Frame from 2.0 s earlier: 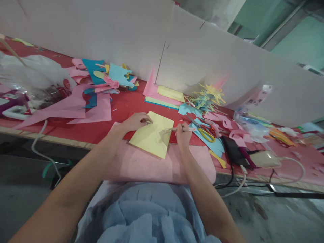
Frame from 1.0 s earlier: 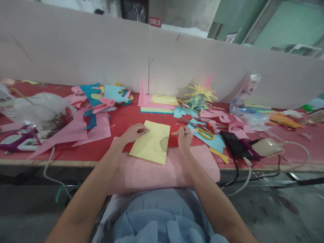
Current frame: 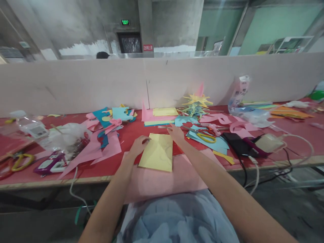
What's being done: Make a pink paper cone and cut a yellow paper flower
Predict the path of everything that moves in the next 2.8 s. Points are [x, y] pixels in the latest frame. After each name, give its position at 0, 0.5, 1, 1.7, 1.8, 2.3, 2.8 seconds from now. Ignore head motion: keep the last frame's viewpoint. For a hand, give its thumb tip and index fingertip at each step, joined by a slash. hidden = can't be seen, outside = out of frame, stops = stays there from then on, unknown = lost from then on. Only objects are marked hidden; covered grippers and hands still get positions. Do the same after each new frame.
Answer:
yellow paper sheet with flower outline: [157, 152] [157, 152] [156, 152] [161, 125] [162, 125] [159, 128] [159, 127]
left hand: [148, 141]/[151, 140] [150, 142]/[152, 141] [150, 142]/[151, 138] [143, 133]/[144, 130] [142, 132]/[143, 130] [151, 140]/[152, 138] [150, 139]/[149, 138]
right hand: [169, 129]/[169, 127] [168, 134]/[169, 134] [168, 136]/[170, 134] [181, 127]/[181, 127] [181, 127]/[181, 127] [177, 128]/[179, 123] [172, 131]/[174, 131]

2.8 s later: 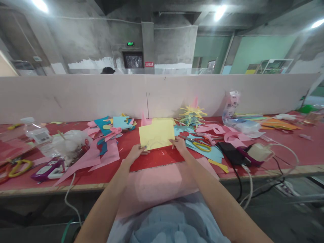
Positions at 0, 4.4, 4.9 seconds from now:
yellow paper sheet with flower outline: [157, 136] [166, 131] [161, 127]
scissors with red and yellow handles: [199, 144] [198, 144] [191, 131]
left hand: [148, 147]/[148, 146] [155, 139]/[154, 140] [151, 137]/[151, 137]
right hand: [170, 139]/[171, 139] [197, 143]/[197, 136] [191, 133]/[195, 129]

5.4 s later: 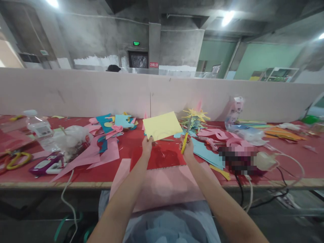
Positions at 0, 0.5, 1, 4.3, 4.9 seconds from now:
yellow paper sheet with flower outline: [162, 126] [168, 130] [171, 132] hidden [159, 129]
scissors with red and yellow handles: [186, 138] [184, 147] hidden [169, 150] [183, 149]
left hand: [152, 137]/[152, 136] [157, 138]/[157, 138] [160, 138]/[159, 138] unknown
right hand: [181, 136]/[185, 138] [177, 141]/[181, 144] unknown

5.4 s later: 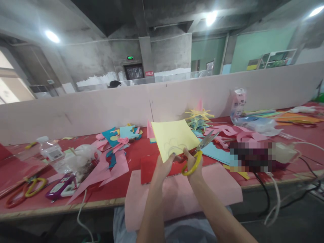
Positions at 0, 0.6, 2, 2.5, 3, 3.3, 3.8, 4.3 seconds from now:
yellow paper sheet with flower outline: [174, 138] [142, 135] hidden [154, 137] [154, 138] [153, 137] [150, 136] [150, 133]
scissors with red and yellow handles: [196, 154] [179, 155] [177, 158] [179, 157] [178, 157] [176, 157] stops
left hand: [176, 153]/[181, 157] [157, 145]/[161, 146] unknown
right hand: [185, 148]/[188, 151] [168, 153]/[171, 150] [172, 150]/[172, 162] [173, 149]/[173, 161] [173, 150]/[173, 162] [172, 151]/[172, 161] [169, 153]/[170, 159] [171, 153]/[171, 160]

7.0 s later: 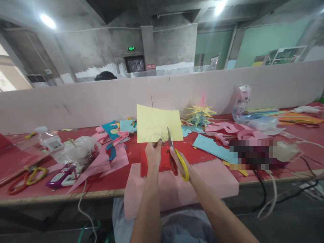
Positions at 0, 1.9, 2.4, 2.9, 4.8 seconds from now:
yellow paper sheet with flower outline: [158, 125] [161, 127] [163, 128] [165, 130] [159, 127]
scissors with red and yellow handles: [175, 155] hidden hidden [179, 159] [180, 161]
left hand: [161, 139]/[163, 141] [155, 140]/[153, 138] stops

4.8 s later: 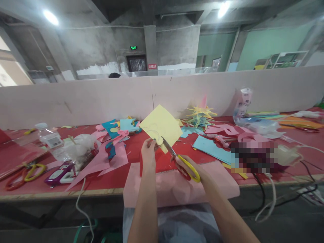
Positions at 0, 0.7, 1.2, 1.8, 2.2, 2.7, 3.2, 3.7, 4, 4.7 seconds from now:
yellow paper sheet with flower outline: [160, 127] [153, 130] [160, 129] [160, 132] [160, 132] [160, 133] [161, 133] stops
scissors with red and yellow handles: [180, 161] [180, 159] [181, 158] [180, 156] [179, 155] [178, 155] [178, 156] [179, 155] [179, 156] [179, 160]
left hand: [155, 140]/[153, 139] [163, 142]/[165, 141] [158, 138]/[163, 142] [167, 141]/[169, 150] unknown
right hand: [176, 157]/[173, 162] [173, 153]/[171, 158] [174, 157]/[176, 161] [179, 149]/[173, 160] [177, 148]/[172, 158] [177, 148]/[173, 158] [177, 146]/[175, 158] [176, 147]/[174, 155] [175, 150]/[174, 157] [173, 151]/[173, 158]

